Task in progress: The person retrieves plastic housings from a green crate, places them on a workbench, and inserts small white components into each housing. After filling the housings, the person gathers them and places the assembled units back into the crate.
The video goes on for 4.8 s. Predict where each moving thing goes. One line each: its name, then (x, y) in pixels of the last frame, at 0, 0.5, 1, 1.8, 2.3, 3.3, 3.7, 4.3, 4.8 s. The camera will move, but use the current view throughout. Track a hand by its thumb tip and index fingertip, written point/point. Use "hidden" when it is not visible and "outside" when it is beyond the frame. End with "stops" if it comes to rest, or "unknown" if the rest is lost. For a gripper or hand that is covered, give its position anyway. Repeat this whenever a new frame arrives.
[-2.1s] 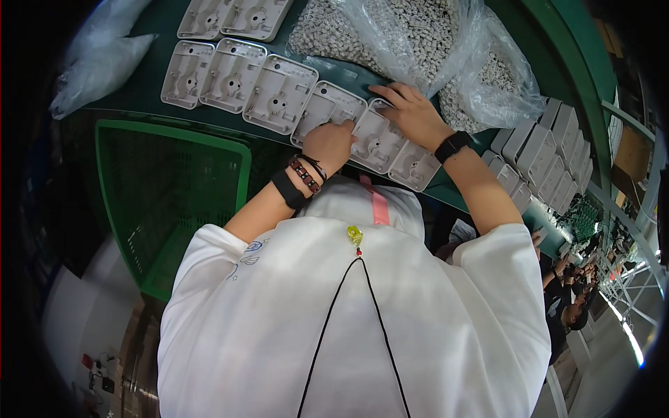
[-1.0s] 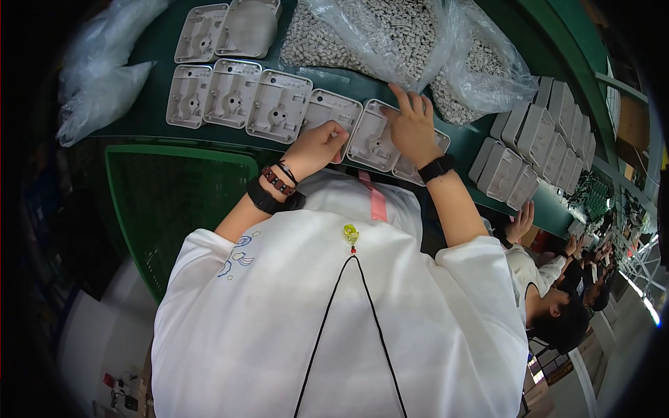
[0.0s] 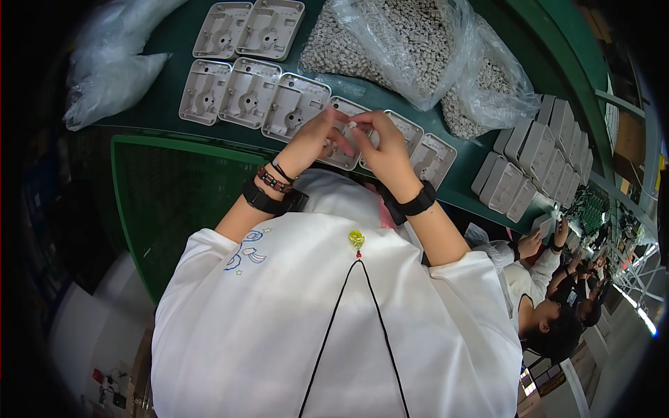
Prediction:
small white plastic component: (351, 124) (338, 133) hidden hidden hidden hidden hidden hidden hidden
small white plastic component: hidden hidden hidden (315, 123) (330, 111) hidden hidden hidden hidden
left hand: (332, 109)/(351, 123) (337, 133)/(334, 137) (323, 127)/(313, 122) (300, 90)/(329, 89) (321, 112)/(327, 116) (280, 112)/(274, 101) (264, 103)/(257, 93) (204, 86)/(189, 85) (233, 100)/(218, 98)
right hand: (350, 136)/(351, 124) (342, 136)/(342, 131) (348, 109)/(344, 107) (318, 129)/(317, 119) (331, 116)/(332, 111) (306, 85)/(301, 84) (327, 82)/(316, 78) (387, 159)/(401, 145) (449, 159)/(462, 155)

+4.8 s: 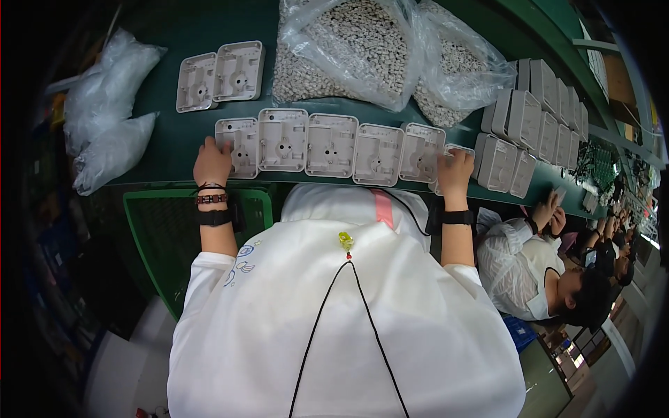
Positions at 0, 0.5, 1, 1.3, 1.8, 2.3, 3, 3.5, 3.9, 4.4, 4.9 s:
small white plastic component: hidden hidden hidden hidden hidden hidden (298, 171) hidden hidden hidden (231, 168)
left hand: (225, 142)/(213, 143) (371, 280)/(366, 273) (359, 278)/(356, 271) (366, 275)/(364, 270) (365, 259)/(362, 255) (363, 191)/(364, 187) (293, 127)/(324, 125) (282, 152)/(292, 150) (264, 147)/(270, 142) (225, 148)/(216, 144) (201, 137)/(242, 127)
right hand: (440, 152)/(451, 146) (277, 212)/(284, 212) (287, 226)/(297, 214) (287, 226)/(297, 213) (316, 222)/(330, 214) (296, 226)/(285, 183) (316, 161)/(310, 149) (300, 168)/(292, 163) (279, 150)/(278, 144) (286, 118)/(286, 116) (259, 151)/(247, 142)

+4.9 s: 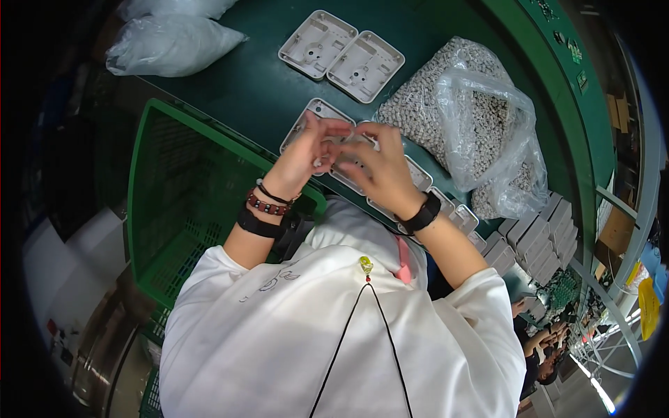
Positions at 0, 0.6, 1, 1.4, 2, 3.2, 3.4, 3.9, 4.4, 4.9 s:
small white plastic component: (318, 162) (333, 155) (342, 151) (324, 127) hidden hidden hidden hidden hidden hidden
left hand: (309, 110)/(348, 128) (330, 128)/(363, 154) (334, 141)/(340, 154) (316, 129)/(310, 131) (303, 129)/(300, 120) (297, 115)/(282, 112) (300, 117)/(278, 111) (296, 114)/(271, 102) (415, 122)/(417, 102) (438, 237)/(438, 228)
right hand: (353, 162)/(349, 148) (336, 189)/(338, 182) (342, 156)/(348, 149) (333, 130)/(335, 126) (326, 110)/(326, 108) (519, 179)/(524, 174) (506, 167)/(508, 162) (510, 162)/(511, 161) (528, 168)/(528, 164) (511, 159)/(510, 158)

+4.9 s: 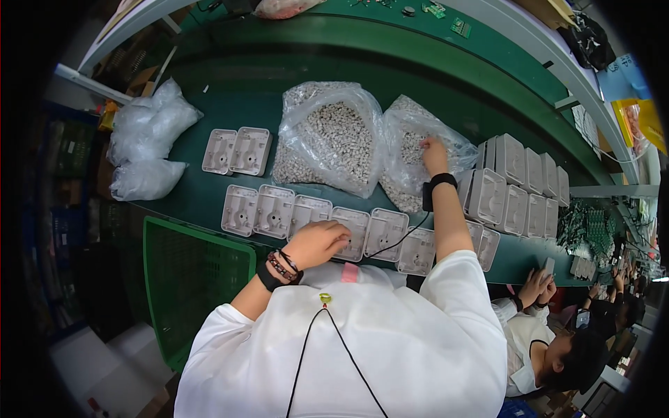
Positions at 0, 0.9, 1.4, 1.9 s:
small white plastic component: hidden hidden (270, 185) (242, 164)
left hand: (345, 243)/(345, 236) (330, 208)/(328, 198) (256, 194)/(255, 189) (237, 161)/(244, 169)
right hand: (426, 144)/(424, 144) (379, 159)/(382, 160) (271, 189)/(268, 183) (248, 162)/(248, 159)

